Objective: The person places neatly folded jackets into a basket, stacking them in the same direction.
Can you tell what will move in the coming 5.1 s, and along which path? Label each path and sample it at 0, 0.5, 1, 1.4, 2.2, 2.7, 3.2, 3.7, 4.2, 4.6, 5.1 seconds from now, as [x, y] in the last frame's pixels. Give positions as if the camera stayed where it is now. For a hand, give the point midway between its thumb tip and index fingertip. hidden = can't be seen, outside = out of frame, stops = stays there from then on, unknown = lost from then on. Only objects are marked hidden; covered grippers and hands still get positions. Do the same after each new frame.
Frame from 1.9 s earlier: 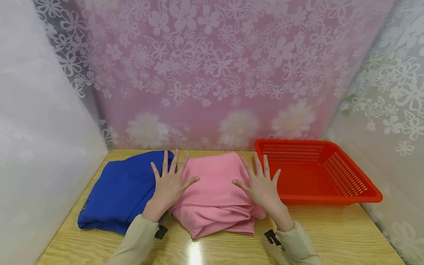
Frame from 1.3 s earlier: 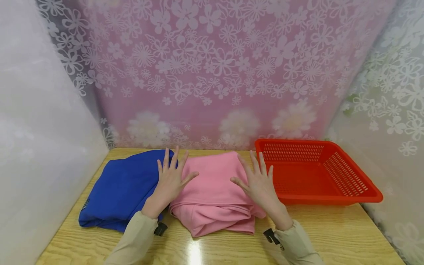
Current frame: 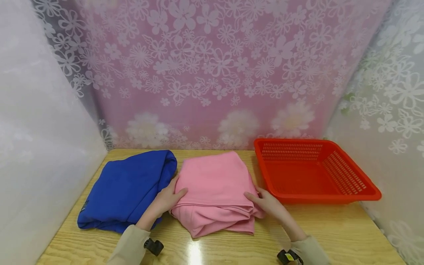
folded pink jacket: [216, 193] [215, 195] [215, 195] [215, 195] [214, 193] [218, 178] [241, 162] [288, 146] [315, 154] [311, 164] [310, 169]
left hand: [187, 181] [188, 182] [189, 180] [190, 180] [189, 178] [189, 164] [209, 150] [253, 140] [283, 146] [282, 154] [282, 155]
right hand: [253, 191] [253, 193] [252, 186] [252, 185] [250, 185] [258, 170] [283, 155] [330, 141] [354, 149] [346, 155] [339, 160]

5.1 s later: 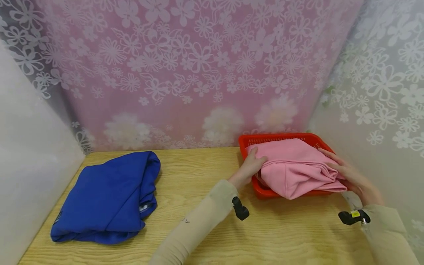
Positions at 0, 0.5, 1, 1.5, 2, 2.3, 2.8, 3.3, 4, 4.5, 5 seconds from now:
left hand: [267, 153] [283, 162] [287, 174] [282, 177] [274, 168] [257, 164] [216, 162] [174, 161] [100, 174] [91, 189] [95, 190]
right hand: [324, 156] [322, 167] [315, 179] [311, 179] [305, 164] [283, 165] [239, 167] [202, 172] [152, 181] [131, 192] [135, 195]

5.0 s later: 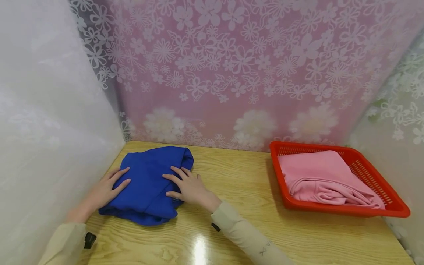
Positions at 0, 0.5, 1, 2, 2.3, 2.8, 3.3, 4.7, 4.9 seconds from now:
folded blue jacket: [148, 185] [157, 186] [171, 186] [206, 190] [214, 191] [221, 194] [219, 193] [218, 191] [220, 188]
left hand: [135, 174] [145, 175] [157, 176] [191, 177] [200, 179] [206, 181] [197, 180] [197, 174] [198, 171]
right hand: [169, 184] [180, 185] [193, 186] [227, 190] [235, 193] [243, 195] [255, 183] [246, 179] [249, 175]

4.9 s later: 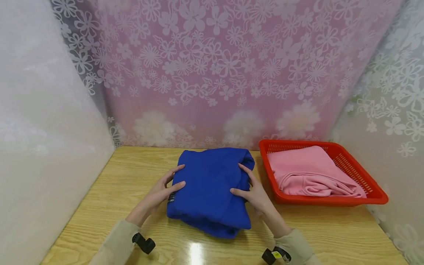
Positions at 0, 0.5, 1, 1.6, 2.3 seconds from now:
folded blue jacket: [211, 190] [218, 182] [250, 168] [314, 155] [314, 167]
left hand: [189, 173] [195, 164] [222, 149] [278, 142] [293, 158]
right hand: [240, 176] [250, 167] [282, 152] [342, 136] [336, 155]

